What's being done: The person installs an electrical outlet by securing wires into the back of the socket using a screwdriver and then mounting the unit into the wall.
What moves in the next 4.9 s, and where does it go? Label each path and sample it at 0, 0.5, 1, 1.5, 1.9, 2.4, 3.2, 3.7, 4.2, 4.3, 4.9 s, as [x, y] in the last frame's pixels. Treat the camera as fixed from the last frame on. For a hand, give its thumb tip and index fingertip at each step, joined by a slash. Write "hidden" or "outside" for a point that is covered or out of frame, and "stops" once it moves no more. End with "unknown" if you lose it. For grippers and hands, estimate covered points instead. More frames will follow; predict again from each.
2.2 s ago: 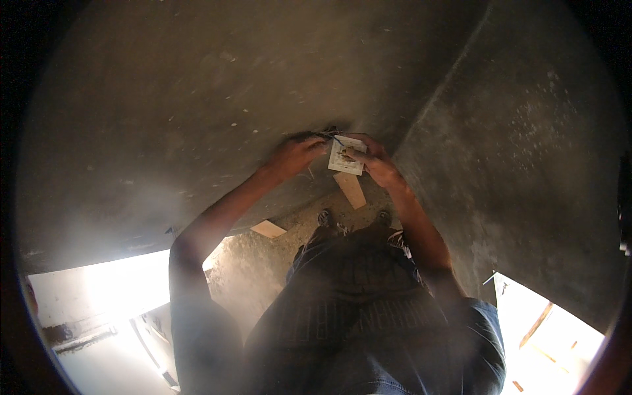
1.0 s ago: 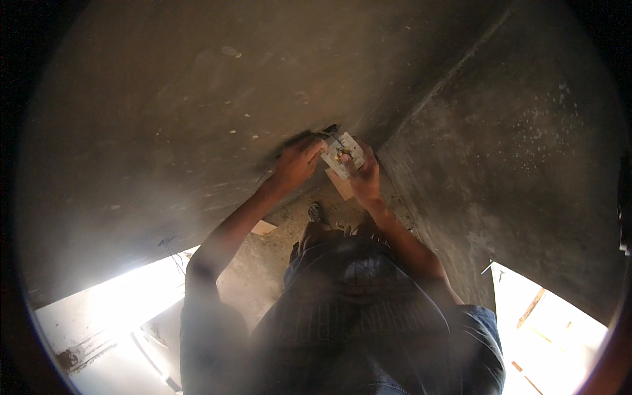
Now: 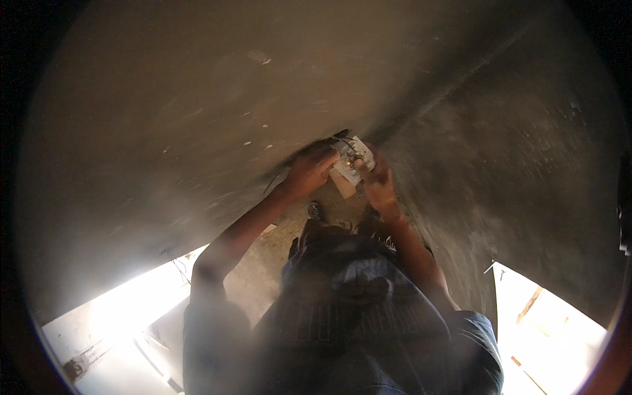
left hand: [331, 162]/[335, 156] [341, 154]/[332, 150] [327, 151]/[330, 158] [323, 159]/[320, 162] [341, 148]/[341, 149] [346, 149]/[341, 151] [348, 147]/[345, 153] [350, 148]/[349, 154] stops

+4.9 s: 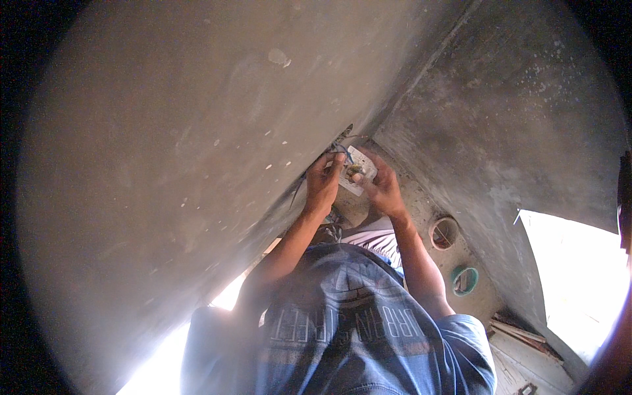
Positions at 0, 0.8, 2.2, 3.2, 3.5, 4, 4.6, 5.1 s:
white square electrical socket: [356, 171] [357, 172] [356, 173] [354, 174] [356, 174] [357, 173] [339, 180] [352, 177]
bunch of electrical wires: [340, 149] [340, 152] [340, 151] [339, 153] [340, 152] [337, 150] [322, 158] [334, 154]
left hand: [343, 155]/[345, 159] [340, 158]/[343, 163] [336, 158]/[355, 155] [341, 164]/[344, 158] [344, 163]/[345, 160] [340, 159]/[344, 161] [323, 164]/[322, 164] [334, 163]/[335, 164]

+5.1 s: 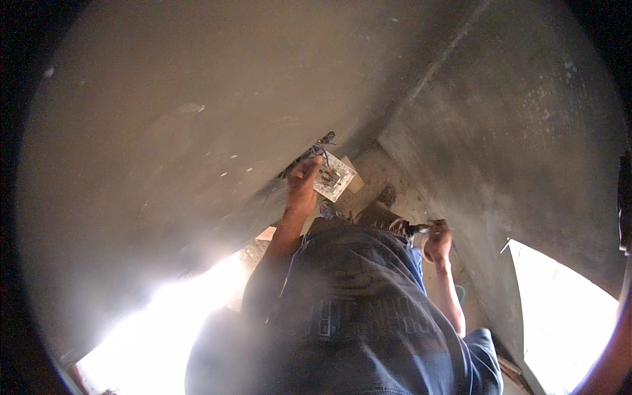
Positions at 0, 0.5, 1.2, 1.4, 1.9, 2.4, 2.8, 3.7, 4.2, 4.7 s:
green and black screwdriver: [421, 229] [438, 208] [411, 190] [408, 178] [417, 161] [410, 190] [380, 201] [383, 186] stops
left hand: [317, 161]/[319, 163] [323, 159]/[327, 163] [325, 159]/[329, 161] [325, 160]/[328, 162] [326, 162]/[329, 162] [327, 161]/[331, 162] [324, 160]/[327, 162] [330, 161]/[330, 164] [326, 165]/[334, 157] [322, 157]/[328, 161]
right hand: [434, 225]/[432, 224] [435, 209]/[432, 204] [430, 217]/[432, 191] [419, 199]/[435, 172] [433, 151]/[451, 124] [392, 157]/[392, 153] [349, 177]/[354, 178] [350, 170]/[353, 172] stops

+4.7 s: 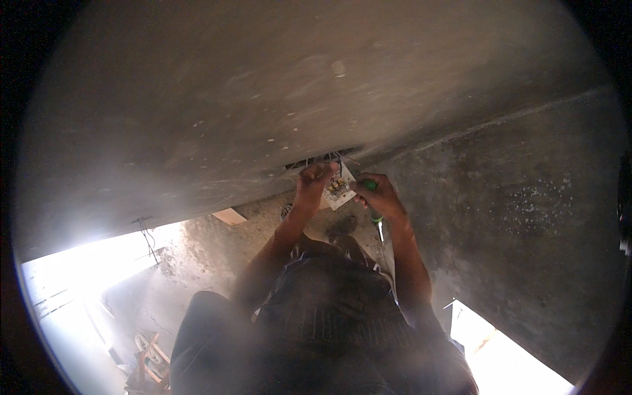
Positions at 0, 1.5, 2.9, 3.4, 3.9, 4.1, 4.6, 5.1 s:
green and black screwdriver: [375, 210] [371, 213] [363, 218] [360, 221] [363, 212] [365, 209] [364, 211] [403, 238]
right hand: [351, 185]/[353, 189] [349, 186]/[350, 189] [348, 185]/[351, 184] [350, 184]/[353, 183] [348, 182]/[353, 178] [348, 181]/[352, 177] [352, 182]/[357, 180] [423, 221]/[422, 219]

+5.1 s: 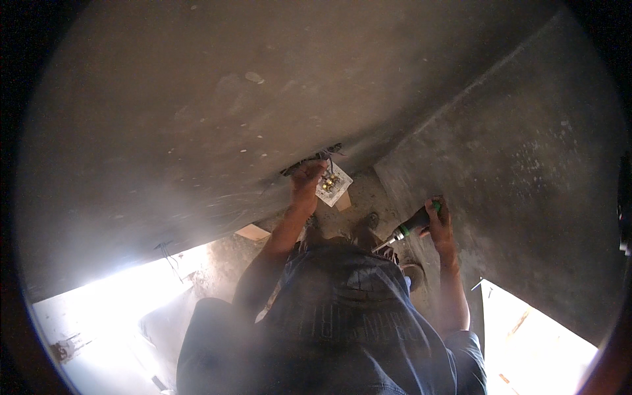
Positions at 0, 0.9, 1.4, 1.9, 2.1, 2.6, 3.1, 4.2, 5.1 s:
green and black screwdriver: [412, 224] [375, 183] [370, 182] [366, 179] [360, 179] [354, 170] [356, 158] [360, 179] [354, 168]
right hand: [430, 203]/[429, 201] [389, 191]/[399, 170] [383, 189]/[396, 170] [382, 189]/[382, 168] [371, 192]/[368, 174] [364, 175]/[359, 156] [373, 162]/[370, 142] [374, 190]/[363, 159] [364, 172]/[337, 134]

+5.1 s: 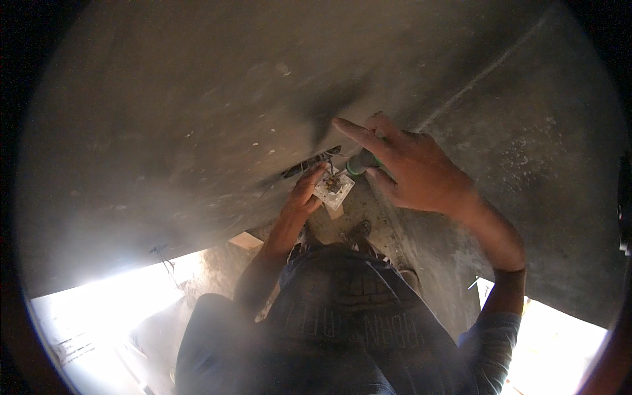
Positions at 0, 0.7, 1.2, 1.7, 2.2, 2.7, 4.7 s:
green and black screwdriver: [359, 163] [347, 167] [352, 159] [358, 161] [365, 158] [358, 164] [350, 162]
left hand: [323, 169]/[328, 165] [323, 166]/[329, 165] [326, 176]/[328, 167] [330, 182]/[330, 167] [327, 173]/[328, 164] [322, 167]/[328, 165] [326, 170]/[343, 172]
right hand: [369, 167]/[343, 132] [355, 165]/[339, 135] [365, 166]/[350, 138] [380, 170]/[365, 156] [386, 170]/[372, 152] [381, 174]/[365, 160] [382, 175]/[356, 155]

